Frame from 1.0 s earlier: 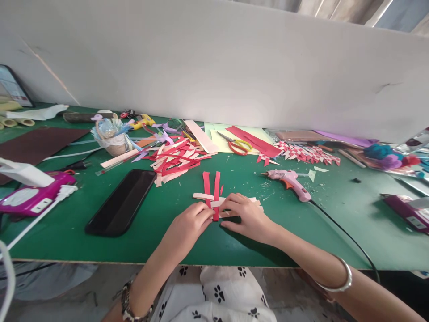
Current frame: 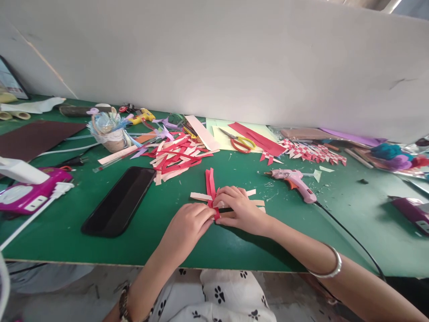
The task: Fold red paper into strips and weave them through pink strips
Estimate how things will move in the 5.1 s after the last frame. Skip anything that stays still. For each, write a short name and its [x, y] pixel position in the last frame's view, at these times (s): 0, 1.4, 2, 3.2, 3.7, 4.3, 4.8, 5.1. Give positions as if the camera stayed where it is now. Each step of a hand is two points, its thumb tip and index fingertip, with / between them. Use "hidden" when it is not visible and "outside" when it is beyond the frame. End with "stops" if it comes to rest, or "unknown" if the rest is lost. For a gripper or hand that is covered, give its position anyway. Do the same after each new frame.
pale pink paper strip: [204, 197] [220, 199] [220, 199] [220, 199] [220, 199] [220, 199] [225, 199] [224, 199]
left hand: [212, 218]/[217, 219] [227, 258]/[220, 219] [227, 257]/[220, 219] [224, 256]/[218, 220] [226, 257]/[219, 221] [232, 263]/[221, 219] stops
right hand: [215, 220]/[215, 208] [227, 206]/[230, 211] [226, 210]/[226, 208] [222, 201]/[228, 211] [221, 206]/[226, 213] [220, 204]/[228, 207] [228, 199]/[227, 200] [229, 197]/[228, 202]

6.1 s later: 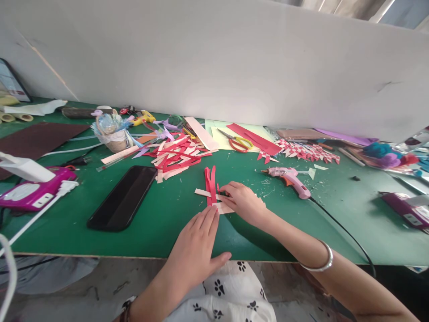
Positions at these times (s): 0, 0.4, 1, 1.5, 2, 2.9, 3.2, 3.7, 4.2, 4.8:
left hand: [231, 252]/[220, 213] [232, 252]/[221, 213] [230, 252]/[219, 214] [228, 251]/[218, 214] [229, 250]/[220, 215] [224, 260]/[221, 212] [225, 266]/[223, 213] [223, 261]/[223, 213] [223, 228]/[219, 193] [220, 227]/[219, 194]
right hand: [221, 197]/[221, 196] [221, 197]/[220, 196] [224, 196]/[221, 202] [222, 197]/[219, 197] [230, 199]/[222, 195] [221, 198]/[223, 196] [221, 195]/[222, 194] [220, 196]/[220, 195] [219, 194]/[223, 198] [206, 156]/[204, 161]

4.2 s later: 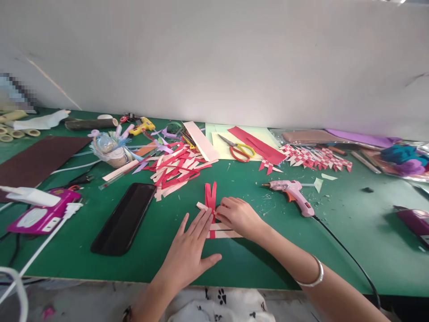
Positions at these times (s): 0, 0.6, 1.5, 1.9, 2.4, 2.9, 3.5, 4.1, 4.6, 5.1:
pale pink paper strip: [219, 216] [224, 218] [223, 215] [222, 211] [223, 213] [223, 216] [222, 219] [222, 217] [227, 217] [228, 218]
pale pink paper strip: [229, 234] [229, 234] [229, 234] [229, 234] [229, 234] [229, 234] [229, 234] [229, 234] [236, 235] [237, 239]
left hand: [221, 253]/[217, 215] [218, 251]/[217, 217] [216, 258]/[224, 232] [218, 258]/[225, 231] [215, 255]/[224, 231] [215, 256]/[224, 229] [215, 256]/[225, 229] [214, 255]/[225, 231] [216, 257]/[221, 235] [220, 269]/[223, 239]
right hand: [218, 214]/[222, 218] [204, 176]/[202, 180] [221, 215]/[222, 212] [227, 211]/[222, 210] [227, 211]/[223, 212] [229, 213]/[225, 216] [226, 220]/[220, 220] [225, 212]/[226, 216] [231, 213]/[227, 216] [231, 216]/[227, 214]

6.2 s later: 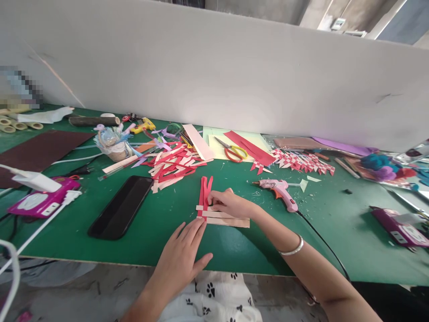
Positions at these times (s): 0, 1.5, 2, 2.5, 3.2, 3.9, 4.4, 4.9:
pale pink paper strip: [213, 209] [210, 200] hidden hidden [226, 196] stops
pale pink paper strip: [223, 215] [212, 205] [209, 204] [217, 200] [211, 198] [216, 200] [215, 200] [221, 200]
pale pink paper strip: [225, 222] [215, 211] [214, 209] [216, 206] [215, 199] stops
red paper strip: [202, 197] [199, 191] [204, 188] [209, 184] stops
red paper strip: [206, 197] [204, 191] [209, 189] [213, 187] stops
left hand: [211, 252]/[211, 222] [206, 230]/[205, 206] [202, 209]/[207, 197] [211, 204]/[214, 195] [210, 209]/[214, 201] [209, 207]/[214, 199] [210, 209]/[212, 205] [208, 206]/[209, 207]
right hand: [212, 206]/[212, 207] [210, 216]/[205, 202] [211, 215]/[207, 201] [216, 209]/[214, 199] [220, 203]/[218, 206] [228, 199]/[223, 207] stops

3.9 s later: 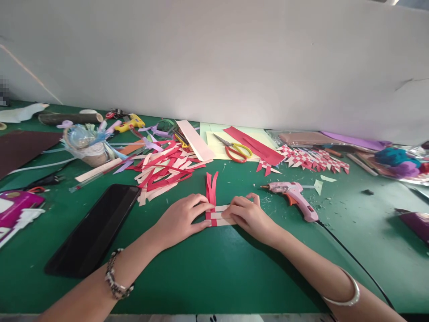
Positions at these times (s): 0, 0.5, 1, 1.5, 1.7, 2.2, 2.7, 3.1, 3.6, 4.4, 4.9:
pale pink paper strip: [221, 216] [219, 215] [227, 215] [227, 215] [227, 215] [227, 215] [227, 215] [227, 215] [227, 215] [230, 215] [232, 213]
pale pink paper strip: [227, 222] [227, 222] [227, 222] [230, 221] [231, 223] [234, 223] [233, 223] [230, 225] [231, 226] [236, 231] [236, 225]
left hand: [211, 222]/[216, 211] [212, 224]/[215, 218] [210, 221]/[211, 222] stops
right hand: [234, 210]/[228, 220] [235, 209]/[227, 219] [236, 210]/[227, 218] [240, 226]/[233, 221] [243, 223]/[237, 224] [245, 225]/[235, 221] [233, 233]/[234, 223] [235, 224]/[231, 224] [229, 223]/[230, 220] [241, 230]/[247, 240] [245, 216]/[248, 228]

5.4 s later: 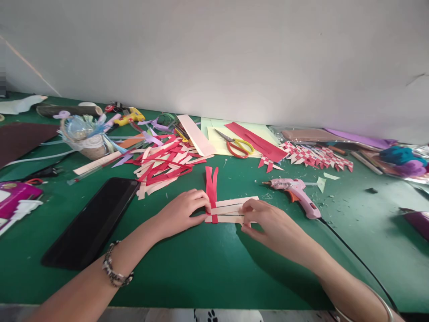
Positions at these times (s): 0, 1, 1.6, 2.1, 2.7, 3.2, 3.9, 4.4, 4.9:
pale pink paper strip: [231, 202] [231, 202] [231, 202] [231, 202] [231, 202] [231, 202] [221, 206] [222, 206] [225, 207]
pale pink paper strip: [231, 209] [232, 209] [232, 207] [233, 206] [234, 208] [235, 208] [221, 212] [221, 212] [225, 212]
left hand: [209, 215]/[210, 217] [215, 223]/[210, 217] [226, 223]/[212, 215] [221, 220]/[212, 215] [213, 222]/[218, 219] [207, 237]/[218, 224] [206, 241]/[220, 224] [205, 242]/[220, 223] [203, 244]/[218, 223]
right hand: [244, 225]/[248, 235] [246, 211]/[251, 224] [245, 214]/[257, 225] [247, 214]/[256, 224] [246, 214]/[248, 220] [254, 207]/[271, 220] [224, 224]/[218, 214] [225, 221]/[219, 212] [234, 208]/[228, 212]

